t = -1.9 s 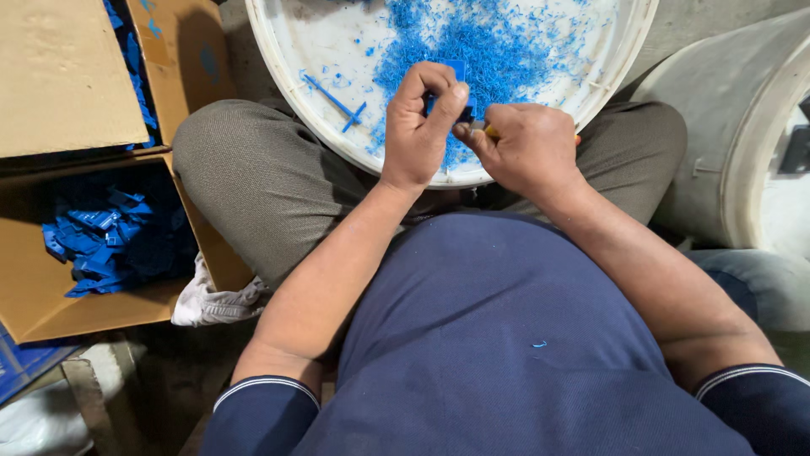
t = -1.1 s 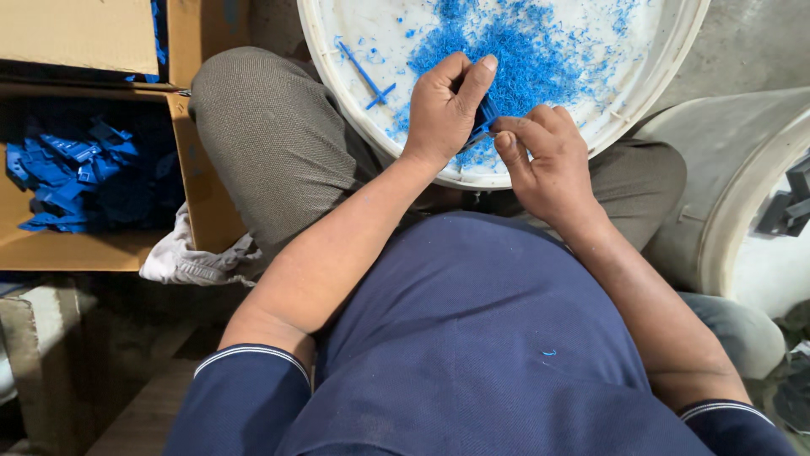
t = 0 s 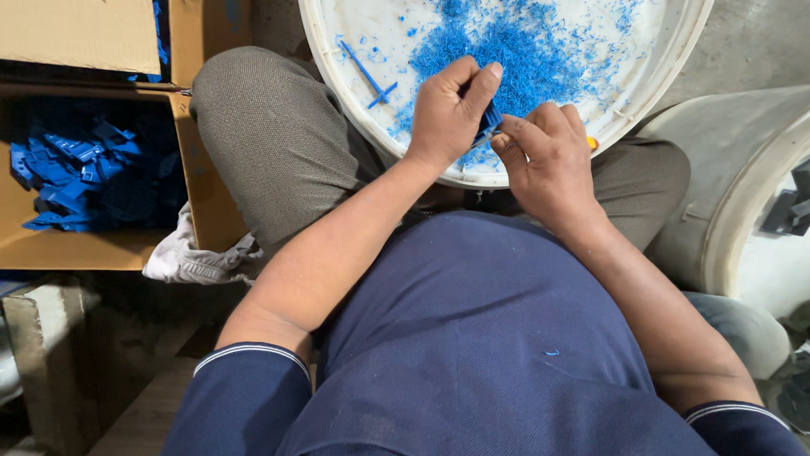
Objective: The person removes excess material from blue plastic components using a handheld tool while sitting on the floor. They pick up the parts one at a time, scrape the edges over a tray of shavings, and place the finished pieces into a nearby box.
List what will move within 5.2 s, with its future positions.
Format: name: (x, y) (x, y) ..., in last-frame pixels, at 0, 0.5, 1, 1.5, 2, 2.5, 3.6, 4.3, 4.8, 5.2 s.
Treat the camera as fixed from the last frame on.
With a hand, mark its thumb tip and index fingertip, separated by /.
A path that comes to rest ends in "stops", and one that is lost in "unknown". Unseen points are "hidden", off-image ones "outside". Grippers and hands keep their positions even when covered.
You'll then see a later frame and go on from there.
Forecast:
blue plastic housing: (489, 118) (481, 116) (494, 115) (496, 118) (494, 119) (491, 116) (553, 177) (547, 161) (553, 154) (553, 170)
yellow utility knife: (501, 136) (512, 128) (522, 120) (519, 126) (515, 134) (510, 137) hidden (558, 184) (570, 172) (580, 162)
left hand: (498, 71)/(473, 103) (486, 53)/(480, 89) (511, 74)/(489, 103) (515, 77)/(493, 103) (513, 72)/(490, 104) (508, 69)/(487, 99) (570, 139)/(544, 159) (568, 125)/(543, 150) (563, 113)/(552, 143) (577, 126)/(561, 161)
right hand: (494, 140)/(500, 125) (532, 114)/(522, 103) (477, 157)/(516, 121) (477, 158)/(518, 127) (473, 159)/(514, 128) (474, 159)/(522, 147) (530, 211)/(568, 210) (528, 189)/(565, 194) (544, 186)/(574, 165) (545, 179)/(575, 143)

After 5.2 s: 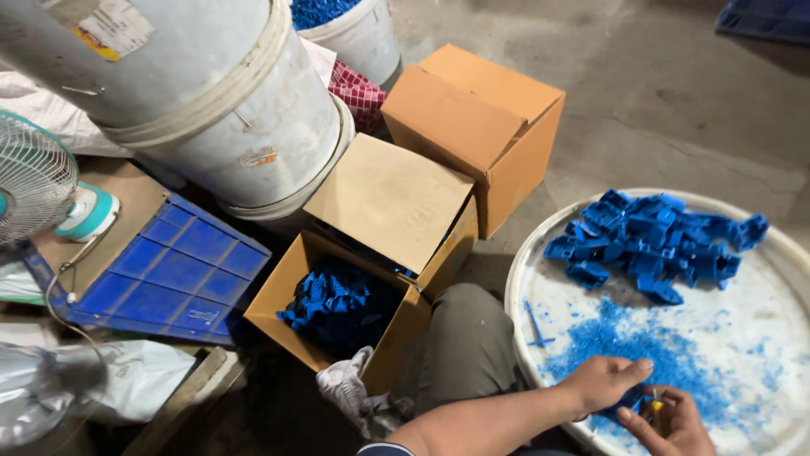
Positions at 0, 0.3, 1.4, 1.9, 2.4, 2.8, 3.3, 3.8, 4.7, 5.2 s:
blue plastic housing: (629, 400) (636, 409) hidden hidden (574, 303) (617, 323) (607, 319) (593, 322) (588, 326) (581, 324)
yellow utility knife: (657, 407) (675, 409) hidden hidden hidden (649, 342) (625, 345) (619, 338) stops
left hand: (649, 366)/(637, 396) (669, 366)/(654, 395) (703, 391)/(669, 369) (702, 356)/(666, 341) (556, 284)/(561, 280) (601, 302)/(601, 302) (597, 301)/(597, 301) (592, 290)/(592, 298) (600, 293)/(595, 308) (588, 289)/(586, 307)
right hand: (622, 412)/(651, 389) (634, 383)/(662, 382) unknown

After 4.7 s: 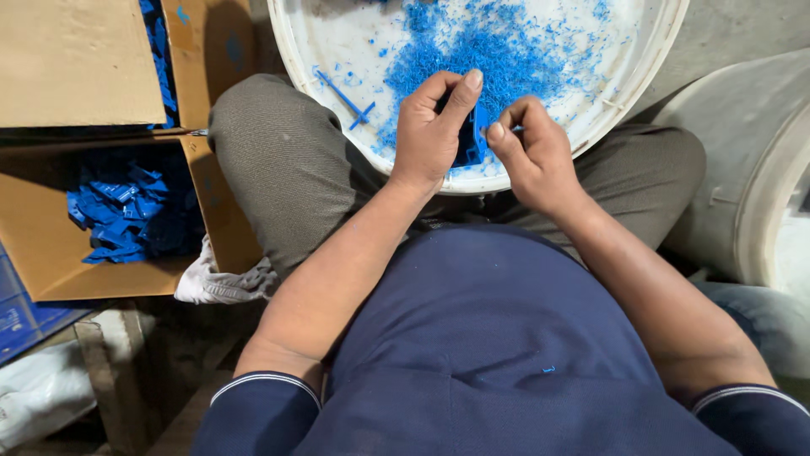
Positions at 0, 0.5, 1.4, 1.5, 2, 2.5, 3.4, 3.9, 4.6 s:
yellow utility knife: (508, 136) (506, 139) (487, 149) (485, 159) (518, 137) (502, 148) (523, 138) (511, 133) (501, 146)
left hand: (474, 79)/(476, 102) (463, 74)/(468, 101) (471, 81)/(469, 106) (471, 83)/(470, 105) (472, 84)/(476, 89) (473, 79)/(471, 109) (490, 96)/(464, 96) (477, 95)/(475, 101) (480, 104)/(473, 109)
right hand: (492, 131)/(504, 135) (469, 165)/(494, 136) (452, 174)/(489, 154) (450, 180)/(489, 167) (474, 157)/(503, 140) (467, 168)/(508, 152) (491, 146)/(504, 149) (472, 180)/(501, 132) (461, 185)/(504, 150)

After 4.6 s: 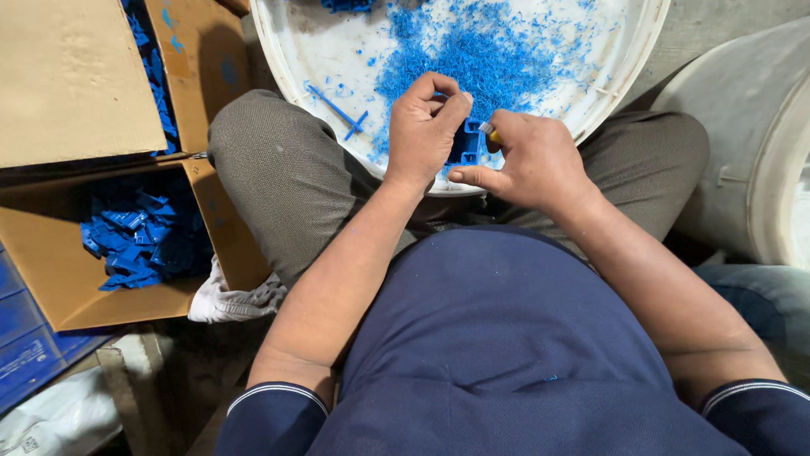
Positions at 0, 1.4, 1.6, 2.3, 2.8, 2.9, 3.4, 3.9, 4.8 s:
blue plastic housing: (467, 141) (477, 127) (476, 129) (477, 129) (476, 131) (477, 133) (473, 122) (480, 119) (469, 111)
yellow utility knife: (494, 136) (514, 122) (512, 123) (511, 122) (508, 125) (507, 126) (497, 145) (502, 116) (514, 116)
left hand: (468, 95)/(461, 101) (467, 82)/(470, 107) (468, 83)/(470, 109) (470, 81)/(469, 111) (471, 83)/(471, 113) (473, 84)/(473, 113) (462, 76)/(466, 110) (465, 75)/(461, 110) (468, 83)/(460, 94)
right hand: (455, 179)/(497, 140) (474, 149)/(510, 125) (471, 150)/(509, 123) (470, 147)/(513, 129) (467, 148)/(509, 130) (467, 148)/(507, 129) (471, 153)/(503, 160) (468, 144)/(504, 119) (472, 137)/(507, 132)

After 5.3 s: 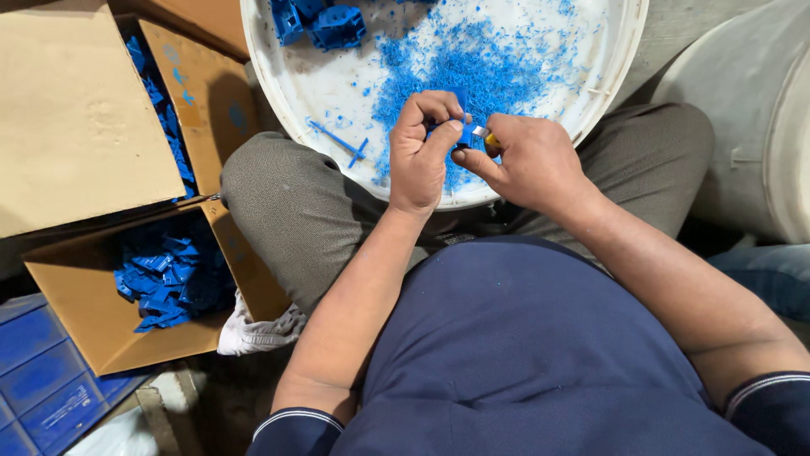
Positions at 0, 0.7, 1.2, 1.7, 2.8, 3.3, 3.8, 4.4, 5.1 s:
blue plastic housing: (463, 133) (453, 130) (458, 148) (460, 149) (467, 150) (530, 152) (492, 152) (454, 140) (457, 140)
yellow utility knife: (490, 139) (501, 129) (490, 141) (487, 141) (490, 151) (560, 144) (531, 145) (480, 146) (481, 149)
left hand: (458, 127)/(445, 123) (448, 109)/(448, 109) (457, 108)/(460, 128) (459, 108)/(462, 126) (475, 125)/(476, 126) (543, 122)/(537, 142) (510, 161)/(489, 123) (452, 102)/(456, 122) (452, 100)/(457, 122)
right hand: (456, 160)/(498, 150) (462, 156)/(493, 137) (455, 196)/(490, 142) (448, 201)/(486, 140) (462, 195)/(499, 160) (523, 181)/(560, 160) (477, 192)/(509, 157) (446, 187)/(481, 149) (444, 185)/(484, 153)

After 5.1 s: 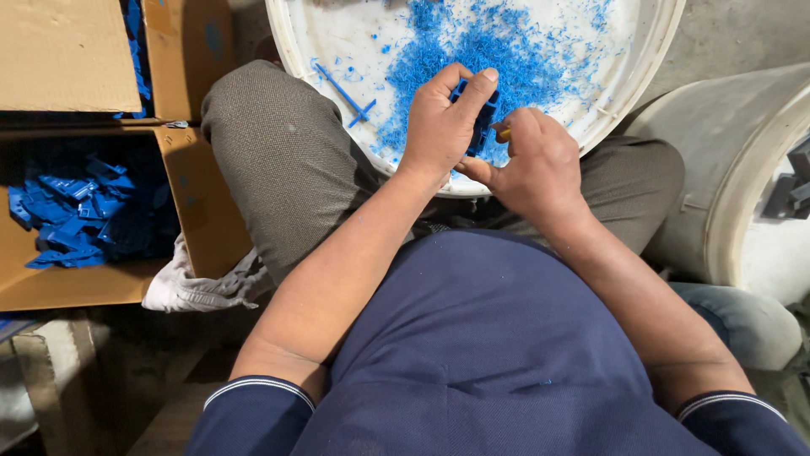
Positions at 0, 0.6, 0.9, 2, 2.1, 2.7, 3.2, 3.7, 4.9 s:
blue plastic housing: (482, 118) (479, 115) (470, 106) (543, 130) (549, 137) (558, 168) (479, 118) (479, 114) (478, 126)
yellow utility knife: (502, 134) (496, 148) (520, 131) (585, 151) (597, 149) (602, 131) (544, 94) (521, 107) (510, 141)
left hand: (492, 73)/(487, 99) (483, 70)/(479, 95) (453, 63)/(457, 70) (537, 79)/(542, 91) (547, 83)/(552, 95) (587, 131)/(578, 149) (471, 76)/(473, 95) (475, 64)/(474, 88) (487, 74)/(473, 101)
right hand: (455, 162)/(504, 140) (454, 163)/(501, 155) (475, 147)/(511, 150) (553, 143)/(569, 149) (562, 143)/(577, 143) (585, 125)/(575, 132) (531, 90)/(539, 92) (502, 104)/(514, 108) (469, 168)/(505, 147)

